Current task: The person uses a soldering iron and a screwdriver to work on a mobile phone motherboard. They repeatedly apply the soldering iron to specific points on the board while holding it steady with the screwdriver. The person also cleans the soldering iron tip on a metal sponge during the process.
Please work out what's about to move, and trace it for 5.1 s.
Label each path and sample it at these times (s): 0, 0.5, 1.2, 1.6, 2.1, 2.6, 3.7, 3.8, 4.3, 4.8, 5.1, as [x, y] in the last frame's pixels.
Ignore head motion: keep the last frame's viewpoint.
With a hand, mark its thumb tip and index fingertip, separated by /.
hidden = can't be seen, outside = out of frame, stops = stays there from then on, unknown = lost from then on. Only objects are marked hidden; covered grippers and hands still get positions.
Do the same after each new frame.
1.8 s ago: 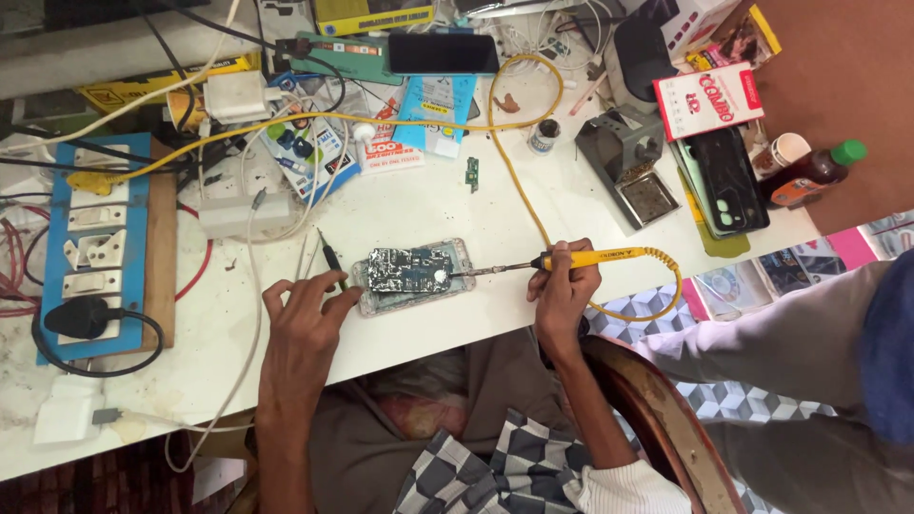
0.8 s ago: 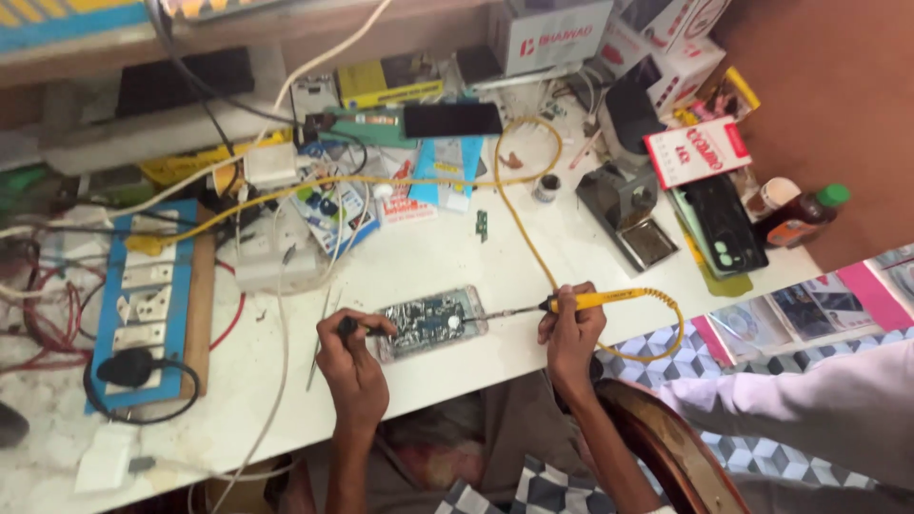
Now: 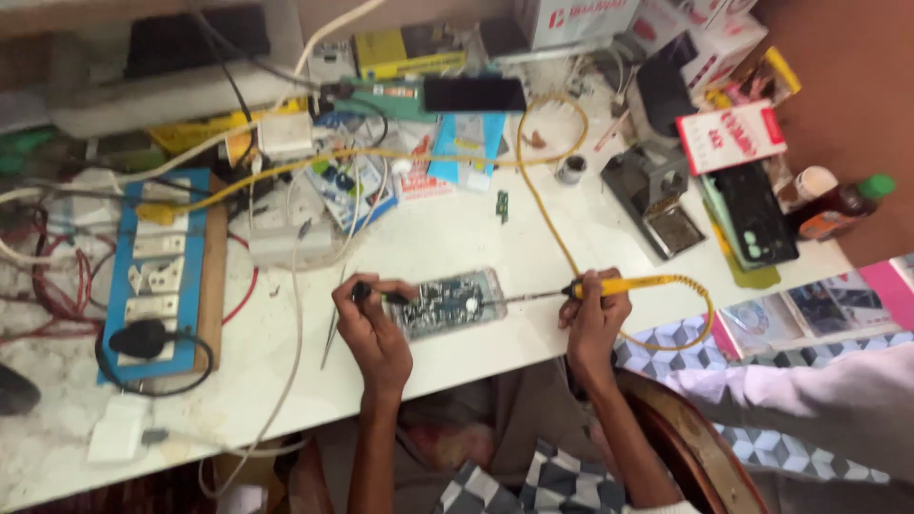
yellow soldering iron: [600, 287] [603, 279] [605, 285] [602, 290] [597, 299] [659, 332] [591, 363] [601, 355] [620, 335] [589, 380] [580, 381]
black and green screwdriver: [380, 294] [375, 294] [409, 269] [414, 226] stops
round tin of metal sponge: [613, 236] [613, 236] [613, 236] [613, 236] [618, 249] [481, 240] [490, 287] [489, 288] [494, 304] [457, 305] [445, 313]
left hand: [373, 289]/[377, 278] [373, 291]/[380, 284] [392, 286]/[411, 258] [501, 252]/[529, 218] [599, 283]/[618, 228] [477, 273]/[459, 214] [496, 321]/[485, 254] [494, 319]/[482, 259] [500, 336]/[480, 275] [465, 333]/[435, 281] [461, 332]/[426, 286]
right hand: [595, 270]/[585, 289] [589, 266]/[579, 284] [591, 270]/[582, 287] [587, 274]/[581, 291] [580, 281]/[574, 296] [652, 311]/[639, 314] [569, 348]/[581, 334] [578, 335]/[586, 330] [608, 323]/[600, 317] [562, 363]/[557, 358] [549, 370]/[544, 348]

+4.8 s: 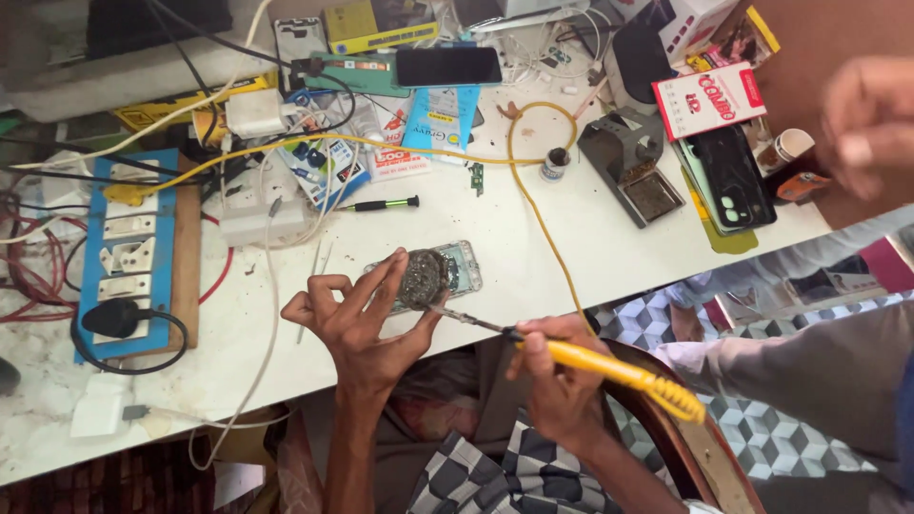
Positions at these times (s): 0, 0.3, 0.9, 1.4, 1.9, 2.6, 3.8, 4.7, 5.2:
yellow soldering iron: [560, 351] [550, 353] [671, 347] [547, 374] [562, 343] [566, 340] [568, 357] [732, 310] [640, 269]
round tin of metal sponge: [421, 278] [412, 287] [378, 299] [422, 297] [422, 298] [434, 302] [428, 293] [480, 244] [511, 229]
left hand: [438, 309]/[403, 257] [434, 309]/[395, 263] [413, 315]/[341, 274] [446, 328]/[394, 275] [441, 321]/[399, 279] [446, 319]/[435, 300] [452, 305]/[404, 280] [507, 254]/[463, 219] [407, 278]/[368, 256]
right hand: [533, 336]/[529, 331] [520, 342]/[516, 322] [664, 333]/[658, 311] [522, 367]/[521, 343] [545, 331]/[533, 323] [542, 328]/[535, 321] [546, 328]/[536, 327] [747, 293]/[708, 294] [645, 250]/[633, 263]

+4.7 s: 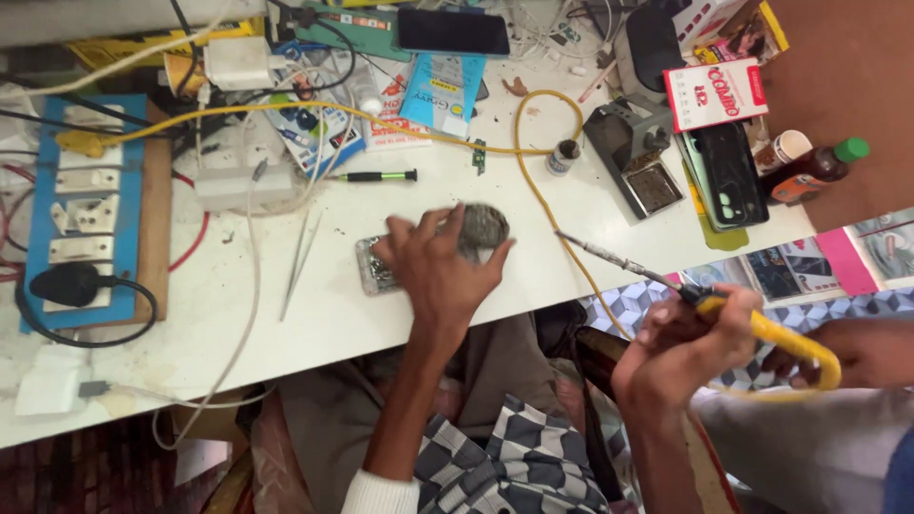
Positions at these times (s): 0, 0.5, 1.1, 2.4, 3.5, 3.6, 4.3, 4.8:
yellow soldering iron: [740, 316] [644, 267] [577, 266] [568, 268] [572, 266] [572, 268] [568, 270] [577, 272]
black and green screwdriver: [377, 176] [377, 176] [377, 176] [355, 252] [351, 280] [332, 278] [293, 262] [341, 276]
round tin of metal sponge: [481, 233] [511, 222] stops
opened phone with motherboard: [400, 258] [400, 258] [400, 258] [400, 258] [400, 258] [400, 258] [400, 258] [409, 278]
left hand: [508, 244]/[465, 206] [401, 264]/[360, 239] [317, 288]/[306, 260] [337, 247]/[350, 231] [341, 274]/[361, 273] [321, 275]/[347, 269] [280, 255]/[312, 248] [385, 307]/[331, 238]
right hand: [757, 300]/[715, 297] [652, 249]/[637, 261] [572, 248]/[559, 257] [558, 252]/[548, 263] [567, 248]/[554, 261] [567, 250]/[555, 264] [559, 255]/[548, 267] [573, 257]/[560, 265]

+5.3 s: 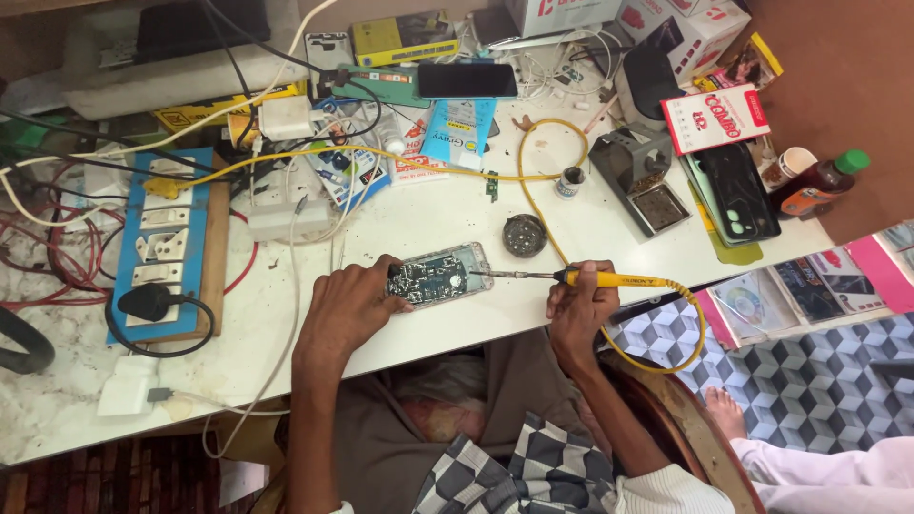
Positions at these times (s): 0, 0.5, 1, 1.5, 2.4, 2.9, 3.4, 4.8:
black and green screwdriver: [393, 270] [380, 276] [358, 262] [496, 344] [389, 328] [368, 268] [382, 251] [380, 254]
left hand: [410, 307]/[393, 264] [399, 311]/[378, 268] [376, 265]/[359, 241] [517, 333]/[487, 276] [403, 304]/[360, 279] [370, 258]/[380, 251] [384, 246]/[398, 250] [380, 254]/[397, 258]
right hand: [592, 264]/[577, 272] [590, 263]/[575, 272] [586, 261]/[568, 267] [580, 272]/[567, 273] [670, 262]/[651, 248] [605, 278]/[607, 266] [570, 266]/[557, 269] [586, 263]/[577, 273]

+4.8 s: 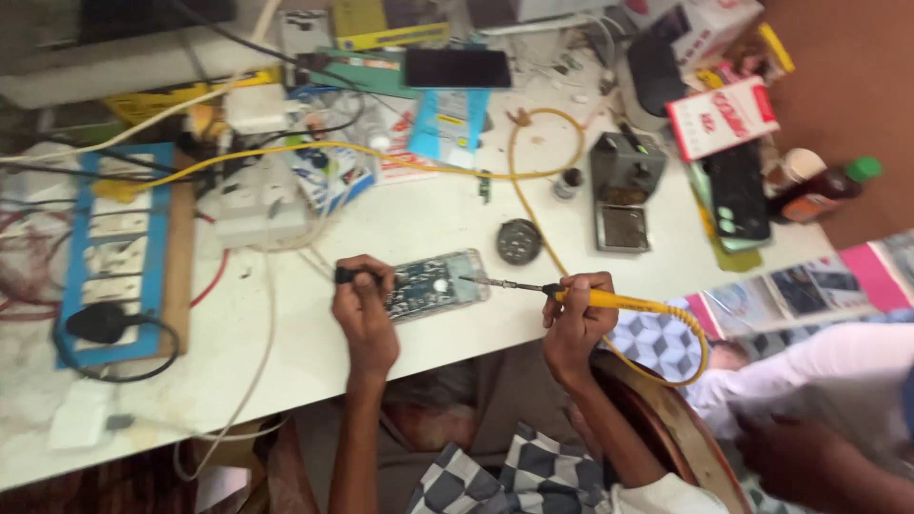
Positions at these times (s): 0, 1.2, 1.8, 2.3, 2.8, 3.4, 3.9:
yellow soldering iron: [586, 297] [734, 226] [731, 219] [722, 221] [729, 226] [805, 275] [639, 306]
black and green screwdriver: [360, 277] [357, 283] [355, 283] [409, 265] [605, 196] [600, 194] [345, 292]
left hand: [360, 278]/[379, 279] [361, 277]/[377, 274] [356, 278]/[374, 275] [417, 260]/[436, 259] [606, 201]/[616, 188] [606, 189]/[619, 194] [340, 285]/[359, 282]
right hand: [580, 285]/[569, 293] [723, 200]/[709, 230] [719, 193]/[710, 220] [709, 195]/[698, 223] [712, 200]/[701, 226] [813, 237]/[786, 260] [649, 285]/[625, 299]

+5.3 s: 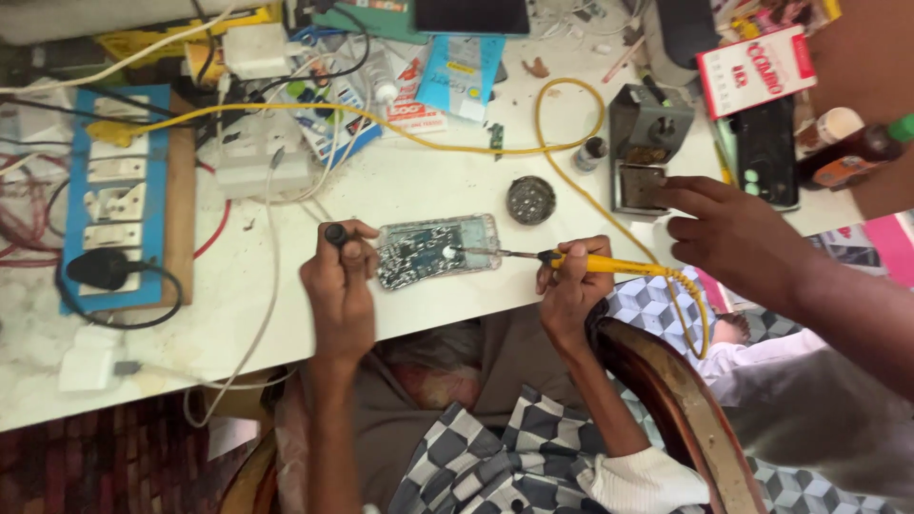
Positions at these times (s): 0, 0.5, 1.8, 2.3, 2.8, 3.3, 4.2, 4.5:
black and green screwdriver: [347, 238] [395, 235] [389, 244] [388, 250] [383, 245] [397, 254] stops
left hand: [361, 226]/[378, 227] [411, 305]/[389, 217] [403, 238]/[409, 221] [403, 242]/[409, 234] [392, 239]/[405, 242] [407, 247]/[421, 239] [406, 248]/[422, 246] [402, 249]/[418, 248]
right hand: [578, 244]/[566, 252] [581, 241]/[568, 251] [565, 257]/[564, 263] [578, 246]/[576, 249] [578, 235]/[573, 249] [582, 240]/[572, 253] [570, 249]/[562, 261] [572, 244]/[564, 258]

